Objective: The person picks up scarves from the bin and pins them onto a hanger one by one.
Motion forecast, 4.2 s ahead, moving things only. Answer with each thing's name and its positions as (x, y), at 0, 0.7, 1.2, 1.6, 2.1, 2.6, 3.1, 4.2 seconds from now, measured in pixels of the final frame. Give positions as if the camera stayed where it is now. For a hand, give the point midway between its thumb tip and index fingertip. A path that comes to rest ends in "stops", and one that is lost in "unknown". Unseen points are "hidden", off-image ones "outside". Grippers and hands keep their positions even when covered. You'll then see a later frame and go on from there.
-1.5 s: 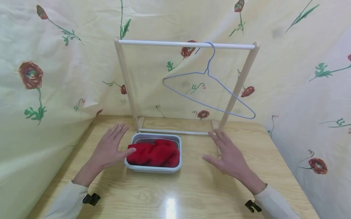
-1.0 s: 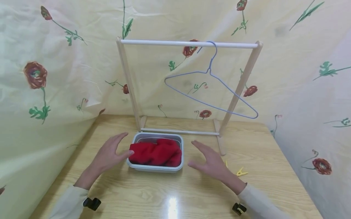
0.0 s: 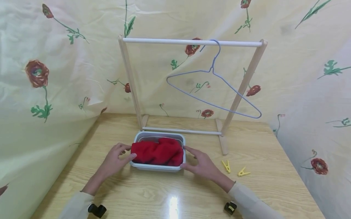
left hand: (140, 152) (147, 148) (149, 149) (150, 148) (151, 149) (151, 147) (153, 151) (154, 137)

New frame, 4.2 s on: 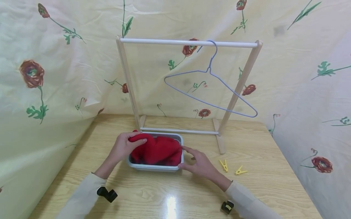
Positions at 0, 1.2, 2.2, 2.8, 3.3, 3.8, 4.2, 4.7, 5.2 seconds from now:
red scarf: (156, 149) (150, 143) (147, 135) (148, 134) (152, 134) (154, 133) (158, 132) (162, 132) (166, 134)
left hand: (151, 138) (146, 121) (141, 108) (142, 105) (145, 103) (149, 102) (153, 101) (158, 101) (162, 103)

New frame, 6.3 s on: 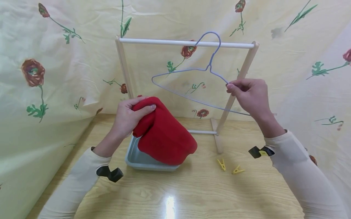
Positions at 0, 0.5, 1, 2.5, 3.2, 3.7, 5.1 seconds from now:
red scarf: (164, 133) (164, 137) (168, 135) (173, 126) (178, 130) (180, 128) (171, 134)
blue wire hanger: (208, 74) (199, 91) (194, 102) (179, 106) (179, 103) (180, 101) (179, 100)
left hand: (159, 103) (159, 100) (161, 96) (169, 90) (175, 99) (172, 104) (169, 112)
right hand: (233, 86) (224, 102) (217, 113) (199, 122) (200, 119) (203, 115) (206, 113)

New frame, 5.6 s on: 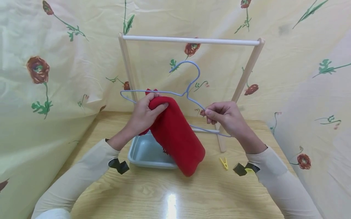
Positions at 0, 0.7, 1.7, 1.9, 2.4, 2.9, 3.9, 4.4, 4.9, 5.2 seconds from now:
red scarf: (174, 134) (178, 144) (169, 136) (167, 134) (165, 127) (164, 117) (171, 104) (170, 112) (160, 114) (167, 121)
blue wire hanger: (184, 100) (188, 99) (187, 104) (186, 104) (188, 105) (185, 108) (182, 111) (185, 108) (181, 109) (179, 108)
left hand: (172, 103) (177, 111) (162, 95) (160, 93) (155, 86) (151, 76) (159, 61) (155, 77) (151, 77) (165, 87)
right hand: (210, 114) (211, 112) (209, 116) (209, 117) (209, 118) (207, 121) (207, 129) (206, 124) (202, 124) (199, 124)

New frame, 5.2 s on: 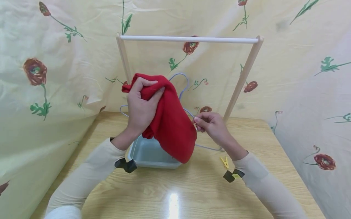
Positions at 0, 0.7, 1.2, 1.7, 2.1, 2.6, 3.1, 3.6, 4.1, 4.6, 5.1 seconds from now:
red scarf: (168, 119) (172, 125) (181, 128) (179, 129) (178, 130) (174, 132) (174, 131) (173, 128) (175, 132) (179, 131) (181, 126)
blue wire hanger: (179, 106) (179, 103) (184, 98) (184, 99) (183, 100) (181, 99) (178, 102) (177, 103) (180, 98) (183, 91) (183, 82)
left hand: (165, 85) (173, 97) (172, 99) (169, 103) (165, 105) (161, 109) (164, 111) (165, 111) (159, 108) (158, 111) (150, 107)
right hand: (200, 122) (201, 118) (207, 113) (209, 112) (210, 112) (208, 111) (205, 115) (205, 117) (206, 111) (210, 104) (212, 95)

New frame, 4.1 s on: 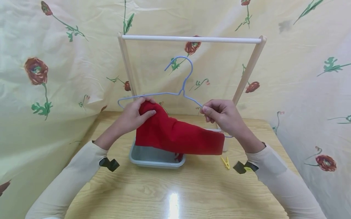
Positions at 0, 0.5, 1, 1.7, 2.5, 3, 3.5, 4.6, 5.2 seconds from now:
red scarf: (176, 133) (180, 131) (182, 126) (182, 128) (180, 127) (178, 126) (176, 126) (179, 127) (176, 125)
blue wire hanger: (181, 99) (185, 91) (185, 82) (185, 85) (189, 84) (189, 83) (185, 85) (186, 83) (184, 81)
left hand: (161, 108) (159, 112) (151, 107) (152, 120) (149, 110) (146, 107) (187, 120) (194, 116) (200, 119)
right hand: (208, 112) (212, 104) (214, 95) (213, 96) (216, 96) (218, 95) (213, 96) stops

